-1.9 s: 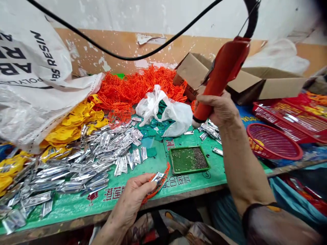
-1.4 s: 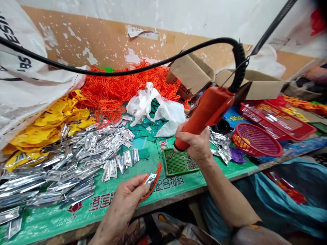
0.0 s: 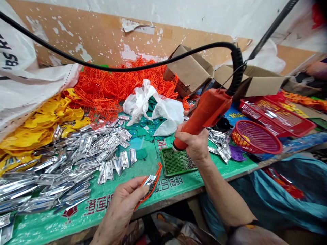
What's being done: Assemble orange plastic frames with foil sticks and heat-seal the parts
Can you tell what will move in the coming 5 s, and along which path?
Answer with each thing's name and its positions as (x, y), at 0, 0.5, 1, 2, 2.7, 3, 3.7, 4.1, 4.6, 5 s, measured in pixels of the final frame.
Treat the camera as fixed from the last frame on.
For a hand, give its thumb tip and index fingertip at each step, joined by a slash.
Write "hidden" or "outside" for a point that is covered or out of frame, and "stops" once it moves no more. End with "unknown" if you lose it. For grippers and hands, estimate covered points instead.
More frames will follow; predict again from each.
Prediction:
orange corded electric screwdriver: (202, 118) (204, 117) (203, 118) (204, 117) (220, 112) (238, 135) (229, 142) (232, 142) (238, 145) (242, 146)
orange plastic frame: (153, 183) (153, 183) (154, 183) (154, 182) (155, 184) (156, 186) (155, 190) (154, 191) stops
left hand: (152, 185)/(155, 178) (153, 184)/(156, 176) (153, 185)/(156, 177) (153, 185)/(156, 179) (157, 185)/(161, 179) (158, 185)/(164, 182) (159, 186)/(165, 183) stops
right hand: (175, 133)/(179, 131) (176, 133)/(180, 131) (176, 133)/(180, 130) (176, 132)/(180, 131) (186, 129)/(190, 128) (184, 151)/(196, 128) (168, 171)/(179, 132) (168, 173)/(174, 145) (169, 176)/(170, 165) (169, 174)/(172, 165)

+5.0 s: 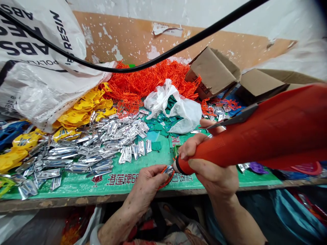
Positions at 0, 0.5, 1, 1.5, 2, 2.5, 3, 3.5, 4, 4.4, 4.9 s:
orange corded electric screwdriver: (264, 133) (259, 139) (250, 135) (274, 126) (228, 114) (216, 116) (217, 117) (215, 116) (243, 107) (220, 117) (220, 116)
orange plastic frame: (168, 178) (166, 180) (164, 180) (166, 174) (161, 177) (163, 172) (166, 168) (168, 166) stops
silver foil-like strip: (169, 170) (167, 171) (166, 171) (165, 168) (155, 171) (157, 169) (161, 166) (164, 163) (167, 162) stops
left hand: (174, 174)/(178, 173) (173, 177)/(175, 176) (172, 177)/(173, 175) (171, 174)/(173, 170) (161, 172)/(157, 173) (164, 171)/(158, 174) (167, 166)/(161, 170) (170, 164)/(164, 167) (171, 163)/(168, 165) (172, 162)/(169, 162) (172, 162)/(170, 162)
right hand: (187, 158)/(190, 151) (181, 160)/(185, 148) (179, 159)/(184, 149) (202, 149)/(216, 128) (195, 125)/(198, 125) (189, 127)/(193, 126) (189, 128)/(192, 127) (188, 128)/(192, 127) (197, 126)/(201, 124) (191, 128)/(196, 126) (191, 128)/(196, 127)

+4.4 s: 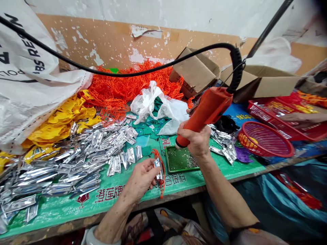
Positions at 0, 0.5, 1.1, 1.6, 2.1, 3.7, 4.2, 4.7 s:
orange corded electric screwdriver: (203, 116) (203, 115) (202, 116) (231, 105) (223, 121) (212, 144) (235, 112) hidden
orange plastic frame: (160, 171) (161, 170) (161, 171) (162, 172) (160, 174) hidden (160, 175) (155, 177)
silver foil-like strip: (158, 169) (159, 168) (159, 168) (159, 167) (159, 168) hidden (156, 176) (143, 170)
right hand: (178, 130)/(182, 127) (178, 130)/(182, 128) (177, 130)/(181, 127) (189, 132)/(193, 131) (171, 157)/(174, 146) (156, 170)/(163, 172) (182, 143)/(187, 143) unknown

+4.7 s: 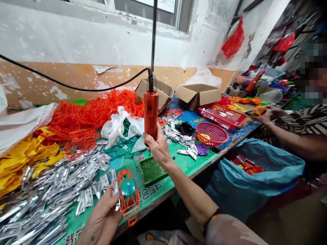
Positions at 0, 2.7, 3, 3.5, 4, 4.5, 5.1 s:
orange plastic frame: (129, 195) (95, 201) (100, 196) (104, 216) (116, 203) (118, 205) (120, 204)
silver foil-like strip: (115, 193) (111, 204) (105, 220) (107, 216) hidden hidden (128, 219)
left hand: (127, 191)/(121, 175) (104, 212)/(92, 190) (96, 207)/(95, 191) (104, 213)/(109, 202) (121, 227)/(129, 210) (119, 231)/(129, 215) (119, 230)/(132, 214)

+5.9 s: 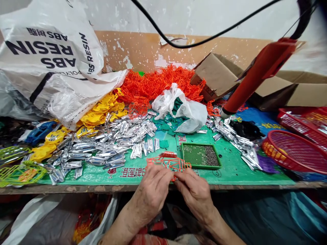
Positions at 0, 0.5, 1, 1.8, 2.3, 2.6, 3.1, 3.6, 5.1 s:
orange plastic frame: (169, 165) (171, 165) (171, 165) (167, 166) (167, 170) (168, 171) (172, 172) stops
silver foil-like strip: (166, 177) (161, 174) (162, 174) (166, 179) (168, 181) (168, 183) (167, 187) stops
left hand: (167, 182)/(175, 177) (159, 176)/(165, 177) (158, 176)/(166, 178) (159, 176)/(167, 176) (162, 181)/(165, 186) (162, 182)/(167, 185) (165, 186)/(169, 188) (166, 184)/(169, 188) (166, 187)/(171, 190)
right hand: (178, 179)/(172, 178) (181, 180)/(176, 176) (180, 180)/(175, 177) (175, 178)/(171, 178) (167, 180)/(171, 184) (169, 180)/(171, 182) (176, 185)/(175, 183) (174, 183)/(174, 182) (171, 185)/(174, 185)

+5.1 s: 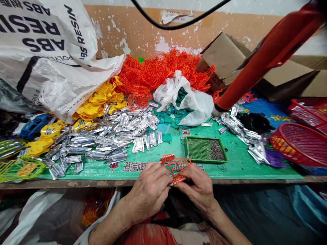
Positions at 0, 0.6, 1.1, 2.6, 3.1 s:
silver foil-like strip: (173, 183) (173, 185) (173, 187) (171, 185) (176, 176)
left hand: (170, 183)/(176, 185) (168, 184)/(175, 188) (168, 184)/(175, 191) (165, 181)/(174, 184) (176, 183)/(182, 187)
right hand: (176, 181)/(179, 181) (175, 182)/(181, 181) (177, 183)/(180, 180) (177, 185)/(179, 188) (177, 179)/(178, 178)

